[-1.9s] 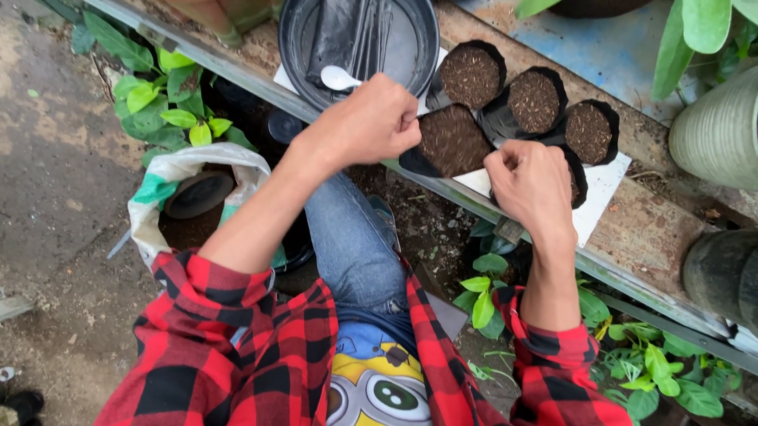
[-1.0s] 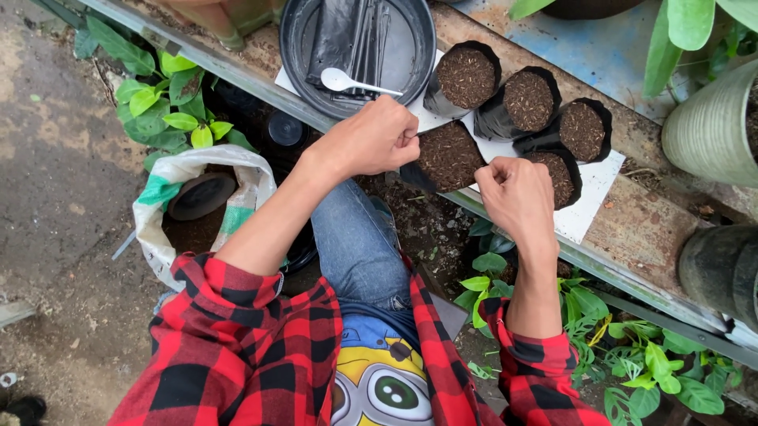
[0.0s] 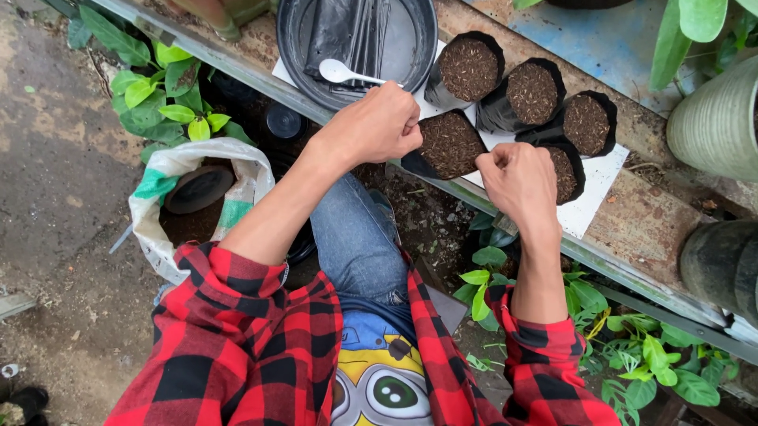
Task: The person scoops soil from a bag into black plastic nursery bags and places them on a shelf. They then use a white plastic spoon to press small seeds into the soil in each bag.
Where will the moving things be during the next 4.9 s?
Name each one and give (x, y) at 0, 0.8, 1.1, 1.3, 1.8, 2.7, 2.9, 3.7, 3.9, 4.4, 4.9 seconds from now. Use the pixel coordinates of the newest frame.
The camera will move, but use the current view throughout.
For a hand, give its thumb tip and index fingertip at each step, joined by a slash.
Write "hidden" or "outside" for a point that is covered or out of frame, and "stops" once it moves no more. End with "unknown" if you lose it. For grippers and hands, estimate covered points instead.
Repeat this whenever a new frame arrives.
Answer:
black nursery bag filled with soil: (448, 146) (444, 141) (446, 141) (450, 135) (451, 137) (445, 129) (443, 129) (442, 131) (442, 131) (444, 134) (421, 136)
white plastic spoon: (346, 75) (346, 75) (346, 75) (346, 75) (346, 75) (346, 75) (346, 75) (346, 75) (346, 75) (338, 72) (400, 61)
left hand: (411, 130)/(388, 142) (410, 122)/(389, 135) (416, 126)/(392, 136) (419, 123)/(395, 135) (418, 120)/(405, 137) (416, 108)/(400, 126) (416, 106)/(402, 127) (453, 168)/(411, 96) (452, 168)/(414, 99) (441, 158)/(405, 95) (452, 162)/(412, 102)
right hand: (487, 163)/(490, 185) (486, 160)/(485, 183) (487, 159)/(487, 181) (491, 153)/(490, 174) (493, 160)/(484, 184) (480, 155)/(469, 176) (479, 154)/(468, 177) (475, 151)/(466, 168) (477, 136)/(479, 150) (361, 82)/(352, 62) (414, 75)/(409, 67)

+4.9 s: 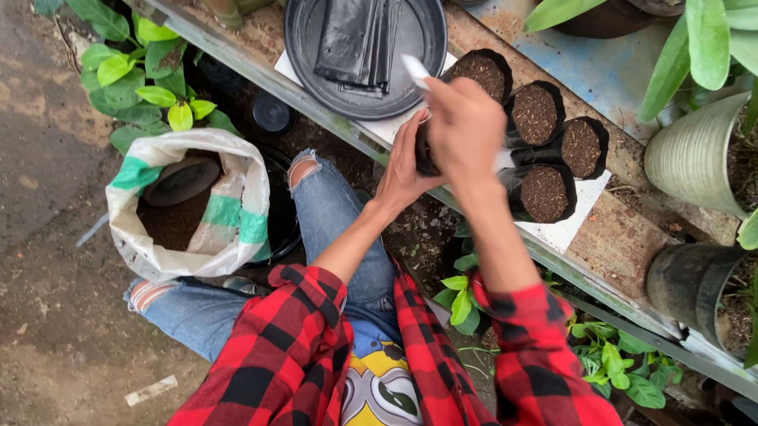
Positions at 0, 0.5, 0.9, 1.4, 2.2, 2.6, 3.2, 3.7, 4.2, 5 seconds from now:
black nursery bag filled with soil: (426, 147) (443, 149) (442, 144) (442, 143) (441, 143) (440, 142) (439, 141) (438, 139) (438, 136) (439, 132)
white plastic spoon: (418, 73) (456, 128) (456, 129) (454, 124) (449, 124) (447, 123) (443, 124) (440, 125) (433, 130) (431, 140)
left hand: (455, 175)/(421, 113) (468, 180)/(425, 110) (466, 175)/(423, 104) (467, 175)/(424, 103) (466, 173)/(425, 103) (465, 174)/(424, 102) (465, 172)/(422, 100) (466, 172)/(421, 98) (463, 171)/(417, 98) (458, 167)/(413, 100)
right hand: (430, 88)/(425, 79) (476, 144)/(460, 134) (475, 145)/(460, 138) (472, 137)/(456, 135) (467, 138)/(450, 135) (464, 136)/(446, 133) (461, 136)/(445, 133) (460, 137)/(444, 137) (444, 141)/(435, 138) (441, 156)/(432, 151)

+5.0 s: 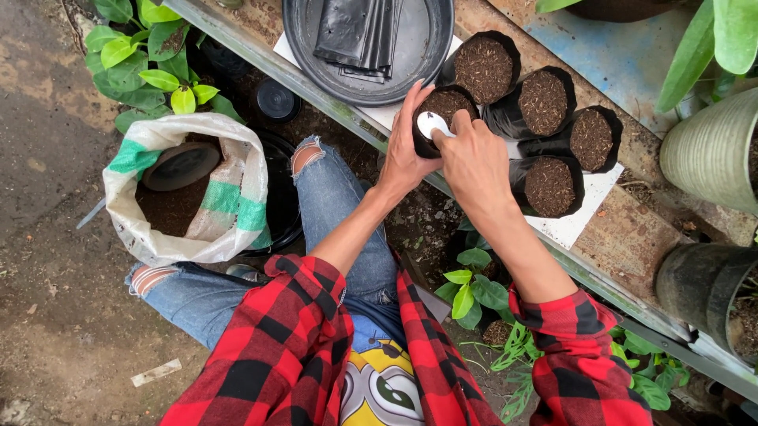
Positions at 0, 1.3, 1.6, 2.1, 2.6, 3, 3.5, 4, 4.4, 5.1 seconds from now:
white plastic spoon: (434, 125) (458, 121) (456, 122) (458, 118) (452, 113) (447, 135) (449, 128) (446, 120) (442, 139) (445, 124)
right hand: (444, 143)/(435, 138) (468, 133)/(457, 134) (456, 128)/(466, 131) (472, 127)/(469, 121) (476, 119)/(459, 112) (465, 146)/(453, 138) (471, 143)/(455, 127) (458, 134)/(455, 121) (455, 147)/(442, 144) (474, 140)/(450, 124)

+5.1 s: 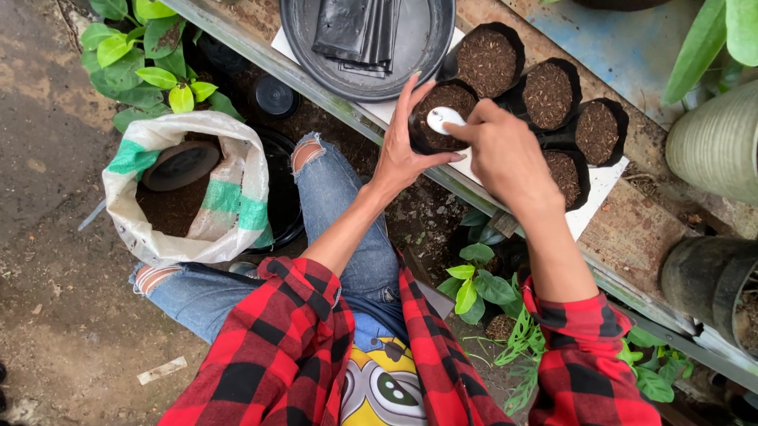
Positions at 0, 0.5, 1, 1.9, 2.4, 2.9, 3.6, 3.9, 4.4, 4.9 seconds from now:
white plastic spoon: (447, 121) (442, 116) (495, 109) (471, 104) (467, 109) (486, 103) (474, 105) (468, 102) (457, 97) (450, 98)
right hand: (477, 137)/(452, 121) (459, 132)/(451, 123) (512, 130)/(497, 111) (492, 120)/(477, 112) (484, 121)/(481, 124) (502, 120)/(491, 104) (495, 121)/(483, 110) (493, 120)/(473, 108) (485, 113)/(465, 104) (464, 108)/(452, 104)

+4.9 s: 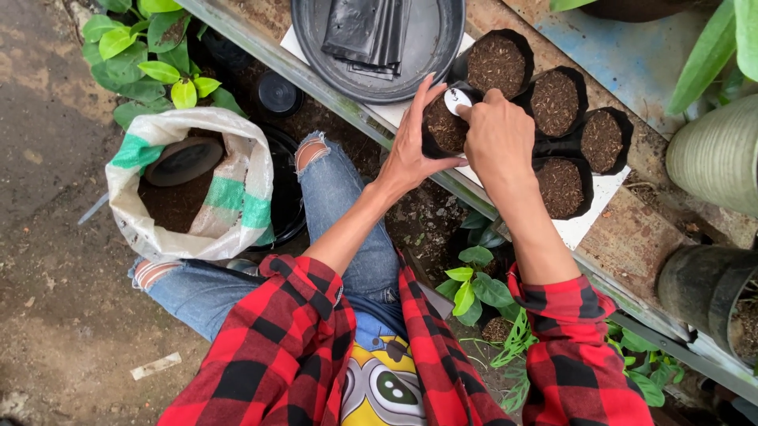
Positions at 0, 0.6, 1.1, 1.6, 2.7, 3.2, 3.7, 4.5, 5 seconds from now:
white plastic spoon: (458, 103) (471, 104) (516, 123) (468, 115) (481, 127) (474, 134) (474, 114) (485, 131) (478, 125)
right hand: (473, 113)/(461, 109) (495, 121)/(474, 109) (531, 144)/(522, 127) (491, 127)/(472, 121) (495, 143)/(487, 134) (490, 149)/(480, 141) (500, 130)/(481, 119) (510, 141)/(495, 139) (493, 136)/(485, 129)

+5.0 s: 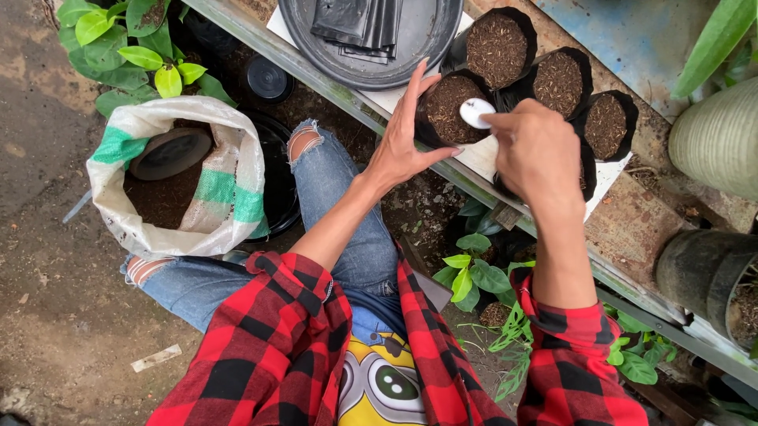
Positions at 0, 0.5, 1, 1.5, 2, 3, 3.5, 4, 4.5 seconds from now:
white plastic spoon: (478, 114) (466, 130) (496, 111) (476, 127) (476, 100) (486, 110) (478, 116) (491, 114) (477, 103)
right hand: (494, 125)/(486, 118) (499, 133)/(473, 131) (501, 114)/(512, 107) (484, 133)/(489, 128) (493, 103)/(489, 102) (501, 113)/(499, 109) (501, 117)/(490, 125) (499, 116)/(501, 117) (491, 108)/(489, 104)

